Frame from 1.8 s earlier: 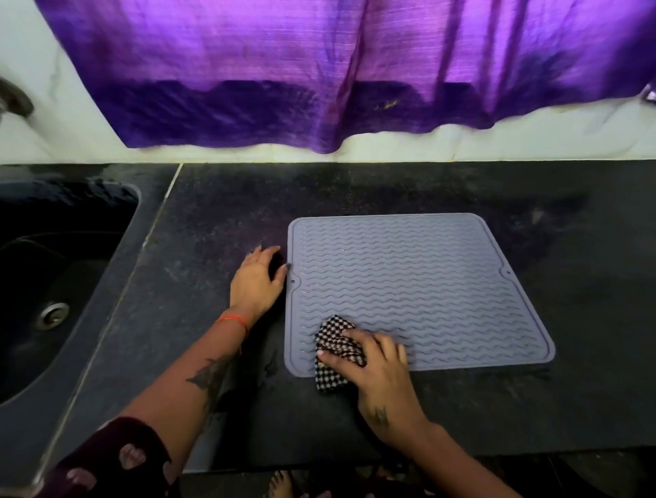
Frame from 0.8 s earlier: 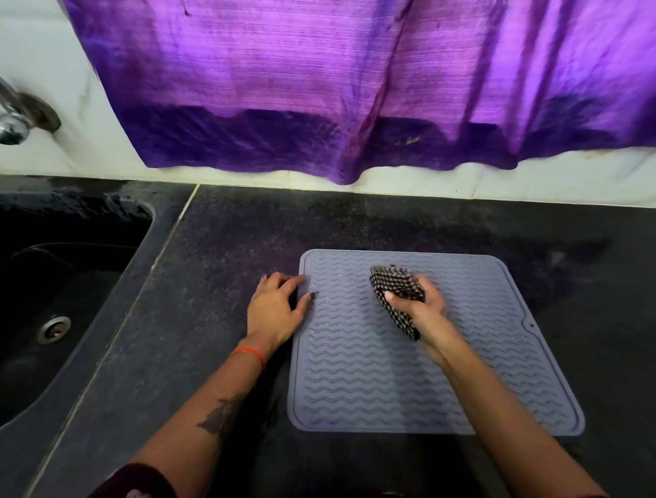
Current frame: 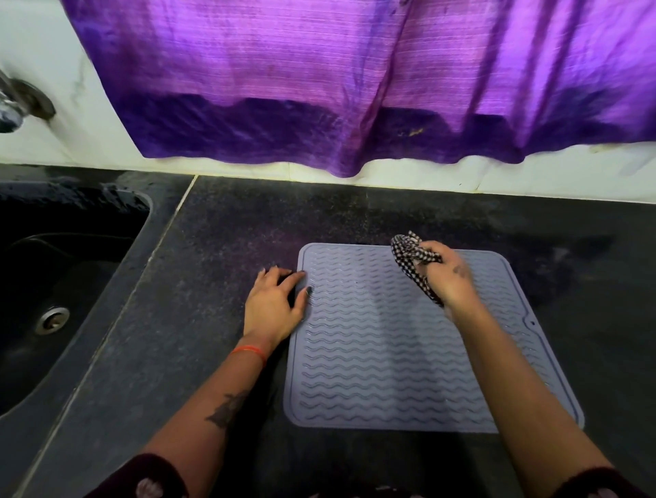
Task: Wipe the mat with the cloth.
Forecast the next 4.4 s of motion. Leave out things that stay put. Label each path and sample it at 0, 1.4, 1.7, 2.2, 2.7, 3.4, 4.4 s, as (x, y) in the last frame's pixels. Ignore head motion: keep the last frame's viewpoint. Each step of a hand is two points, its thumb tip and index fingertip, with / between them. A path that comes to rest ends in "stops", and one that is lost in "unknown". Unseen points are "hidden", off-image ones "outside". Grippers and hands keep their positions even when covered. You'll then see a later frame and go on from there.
black and white checkered cloth: (416, 263) (413, 284) (449, 298) (509, 264) (423, 246) (295, 264) (400, 384)
left hand: (305, 287)/(299, 275) (303, 289)/(299, 276) (304, 288)/(298, 276) (304, 287)/(298, 276) (300, 284)/(299, 274) (285, 272)/(278, 253) (309, 288)/(305, 279)
right hand: (421, 264)/(411, 246) (414, 262)/(397, 267) (456, 306)/(442, 286) (501, 269)/(529, 262) (422, 256)/(438, 241) (303, 278)/(301, 249) (414, 412)/(407, 360)

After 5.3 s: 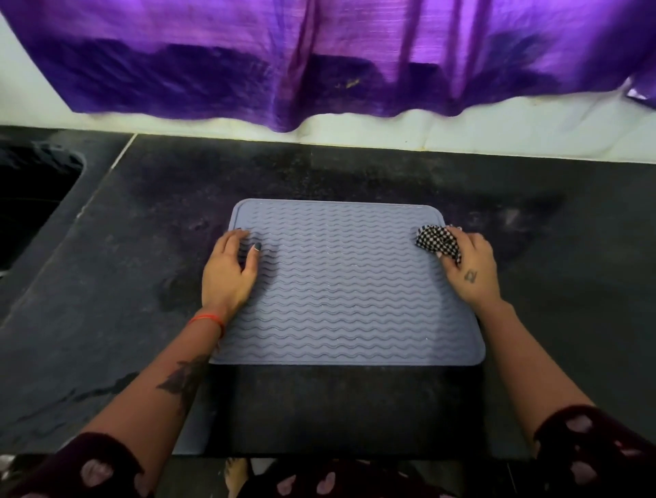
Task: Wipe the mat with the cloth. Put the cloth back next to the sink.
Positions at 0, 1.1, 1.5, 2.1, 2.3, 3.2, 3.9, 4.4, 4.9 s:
black and white checkered cloth: (439, 242) (217, 262) (73, 243) outside outside outside outside stops
left hand: (255, 246)/(247, 232) (188, 241)/(203, 238) (40, 219)/(74, 221) outside outside outside outside outside (100, 212)/(90, 192)
right hand: (443, 253)/(450, 230) (220, 236)/(219, 226) (71, 210)/(75, 208) outside outside outside outside outside (122, 220)/(131, 204)

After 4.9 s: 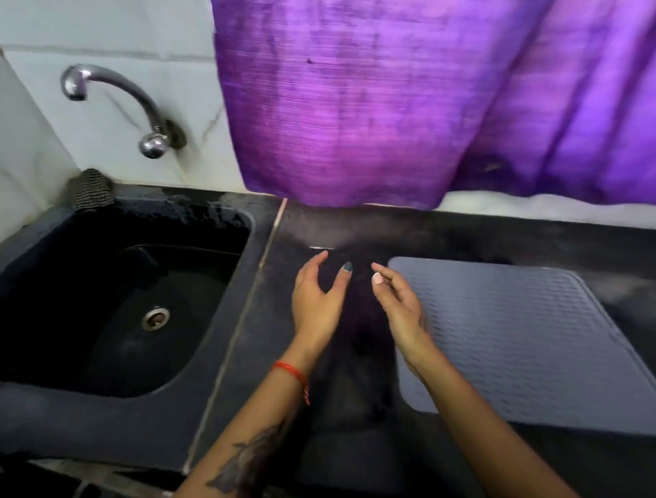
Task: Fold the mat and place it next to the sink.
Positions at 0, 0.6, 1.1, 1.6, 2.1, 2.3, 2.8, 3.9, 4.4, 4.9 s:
grey ribbed silicone mat: (512, 339) (512, 339) (511, 341) (505, 338) (466, 329) (458, 328) (454, 329) (424, 320) (351, 338) (346, 346)
left hand: (348, 268)/(329, 250) (446, 336)/(421, 318) (428, 321)/(398, 305) (401, 327)/(400, 318) (396, 331)/(401, 322) (394, 330)/(400, 321) (394, 310)/(395, 318) (359, 321)/(351, 319) (305, 377)/(289, 382) (253, 355)/(248, 358)
right hand: (373, 276)/(369, 262) (588, 369)/(572, 352) (629, 340)/(634, 334) (614, 330)/(607, 323) (456, 312)/(452, 280) (425, 322)/(418, 291) (410, 321)/(410, 305) (469, 305)/(456, 290) (380, 301)/(358, 288) (402, 291)/(394, 283)

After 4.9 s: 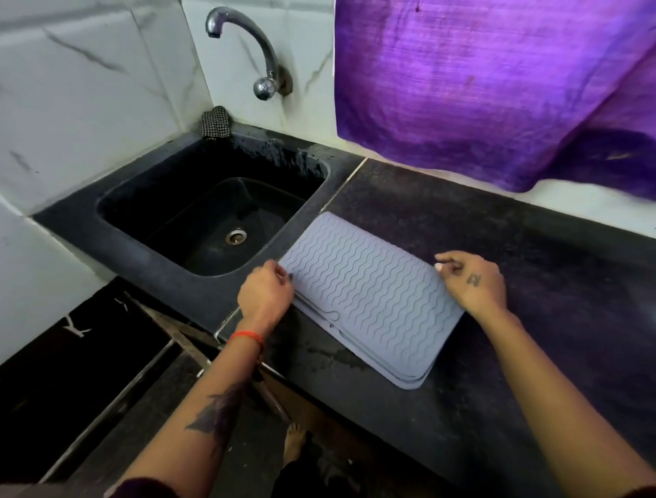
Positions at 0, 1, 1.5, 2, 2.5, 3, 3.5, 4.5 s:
grey ribbed silicone mat: (369, 296) (379, 271) (388, 247) (384, 259) (383, 260) (383, 260) (380, 252) (373, 252)
left hand: (286, 272)/(283, 274) (327, 180)/(337, 175) (348, 168)/(352, 163) (348, 182)/(348, 183) (349, 182)/(347, 185) (344, 186)/(339, 194) (322, 225)/(320, 219) (295, 253)/(286, 247)
right hand: (442, 264)/(436, 254) (484, 227)/(476, 230) (478, 215)/(475, 222) (470, 220)/(470, 225) (470, 219)/(466, 227) (456, 225)/(460, 233) (447, 288)/(455, 284) (420, 340)/(437, 329)

